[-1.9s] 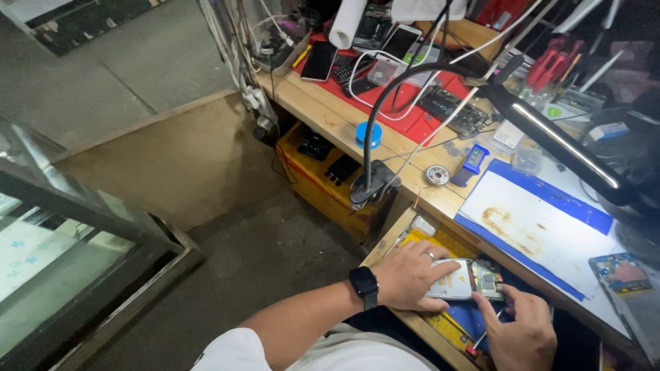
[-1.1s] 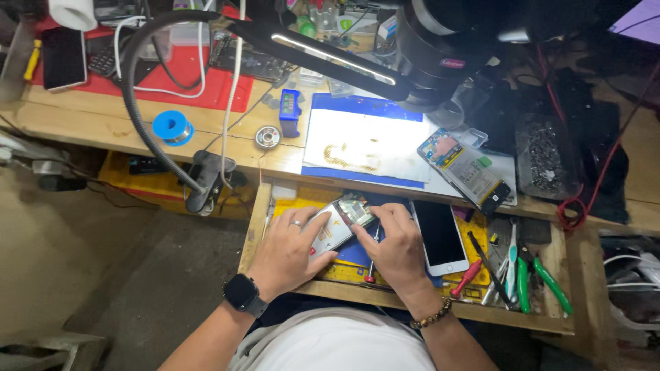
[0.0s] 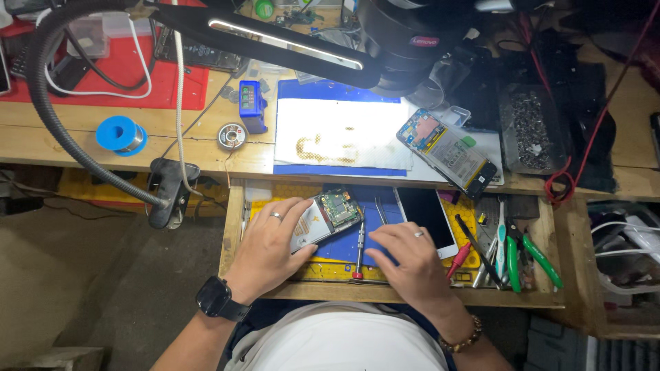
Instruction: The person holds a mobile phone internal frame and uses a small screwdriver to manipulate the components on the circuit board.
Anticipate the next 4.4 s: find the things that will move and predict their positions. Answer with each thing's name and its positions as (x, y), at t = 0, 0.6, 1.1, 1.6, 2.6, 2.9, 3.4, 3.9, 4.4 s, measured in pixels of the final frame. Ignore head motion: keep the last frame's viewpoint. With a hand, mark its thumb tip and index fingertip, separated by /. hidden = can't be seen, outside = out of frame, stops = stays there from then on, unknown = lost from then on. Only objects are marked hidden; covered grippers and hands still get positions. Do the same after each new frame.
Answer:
opened phone with green circuit board and silver battery: (322, 218) (327, 228) (327, 230) (334, 228) (351, 240) (355, 235) (377, 238) (592, 200) outside
left hand: (310, 248)/(308, 201) (312, 257)/(314, 209) (317, 261)/(317, 207) (327, 263)/(329, 202) (333, 257)/(331, 220) (338, 255)/(333, 221) (350, 260)/(348, 230) (301, 253)/(301, 234) (279, 251)/(277, 237)
right hand: (367, 254)/(374, 236) (350, 247)/(360, 202) (351, 233)/(360, 201) (367, 219)/(368, 198) (357, 245)/(351, 236) (364, 238)/(357, 227) (389, 242)/(379, 222) (609, 201)/(590, 179) outside

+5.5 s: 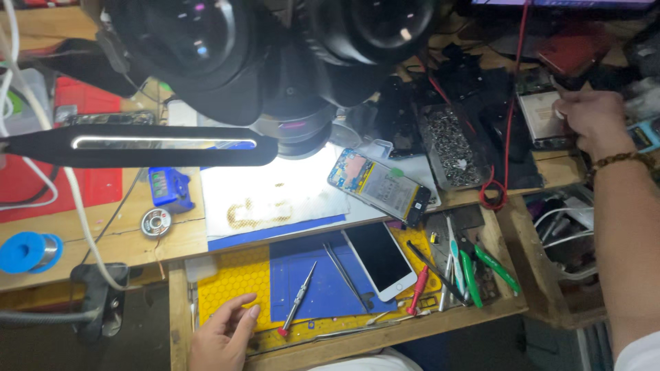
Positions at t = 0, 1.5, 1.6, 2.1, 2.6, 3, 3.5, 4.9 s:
opened phone with blue circuit board and yellow-edged battery: (379, 187) (368, 180) (368, 179) (364, 203) (287, 276) (277, 273) (281, 274) (285, 276)
left hand: (253, 313)/(250, 299) (318, 315)/(323, 302) (308, 303)/(322, 281) (325, 291)/(324, 287) (288, 343)/(284, 331) (252, 309)/(229, 268) (248, 282)/(229, 251) (258, 269)/(249, 253)
right hand: (555, 104)/(558, 96) (370, 217)/(387, 165) (372, 220)/(388, 165) (372, 241)/(381, 185) (305, 307)/(292, 253) (297, 300)/(285, 246) (304, 299)/(297, 249) (304, 304)/(300, 253)

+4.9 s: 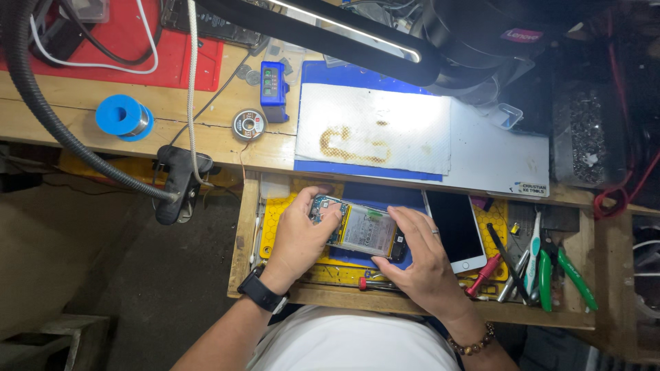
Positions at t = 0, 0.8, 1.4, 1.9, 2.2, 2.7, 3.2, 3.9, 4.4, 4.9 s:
right hand: (375, 262)/(391, 211) outside (656, 144)/outside (654, 147)/outside (649, 146)/outside (647, 146)/outside (649, 146)/outside (652, 141)/outside stops

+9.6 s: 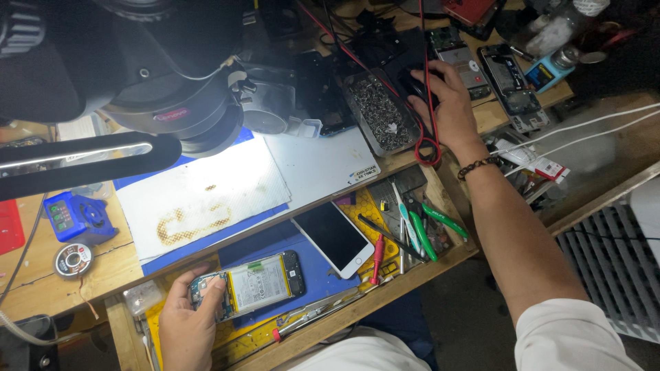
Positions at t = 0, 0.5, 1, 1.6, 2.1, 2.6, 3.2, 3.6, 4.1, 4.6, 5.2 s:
right hand: (411, 100)/(413, 73) (416, 100)/(418, 72) (418, 97)/(422, 68) (419, 96)/(427, 60) (418, 95)/(427, 63) (417, 97)/(426, 64) (414, 96)/(421, 67) stops

